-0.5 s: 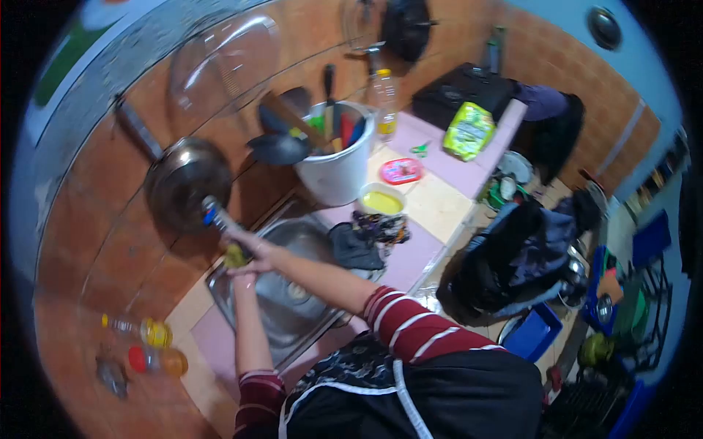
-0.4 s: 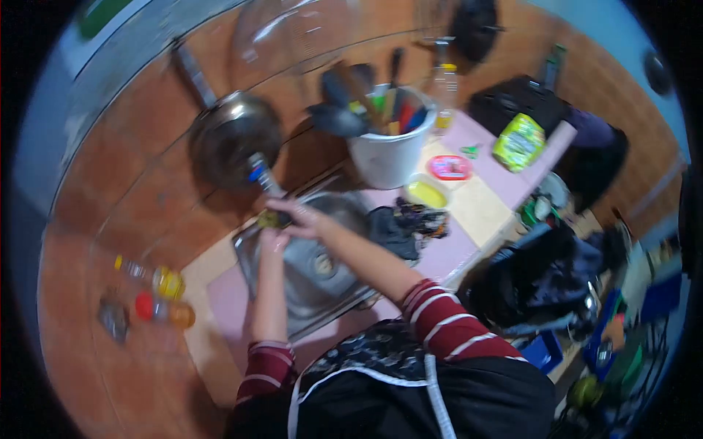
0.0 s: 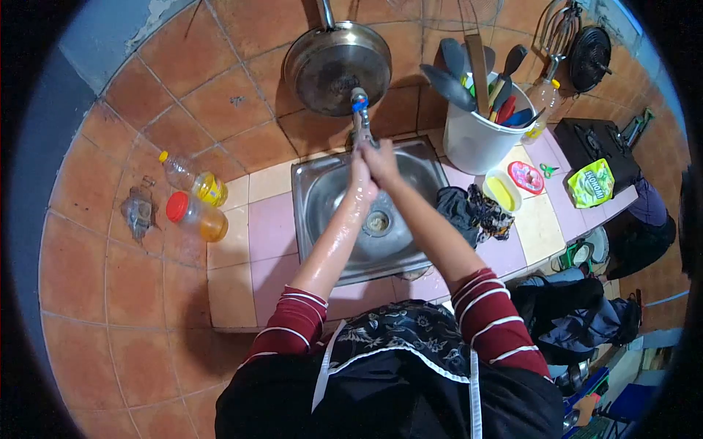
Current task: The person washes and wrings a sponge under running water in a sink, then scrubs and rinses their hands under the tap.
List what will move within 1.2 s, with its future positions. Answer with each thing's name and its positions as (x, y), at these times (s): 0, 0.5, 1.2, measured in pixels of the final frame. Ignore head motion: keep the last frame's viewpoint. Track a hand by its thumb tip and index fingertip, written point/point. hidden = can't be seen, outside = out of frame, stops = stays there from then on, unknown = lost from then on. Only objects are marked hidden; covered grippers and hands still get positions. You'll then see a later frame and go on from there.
yellow and dark green sponge: (365, 164) (373, 170) (393, 180)
left hand: (360, 144)/(374, 140) (349, 155)/(361, 157) (361, 199)/(369, 203)
right hand: (357, 145)/(367, 140) (358, 166)/(365, 167) (380, 166)/(388, 180)

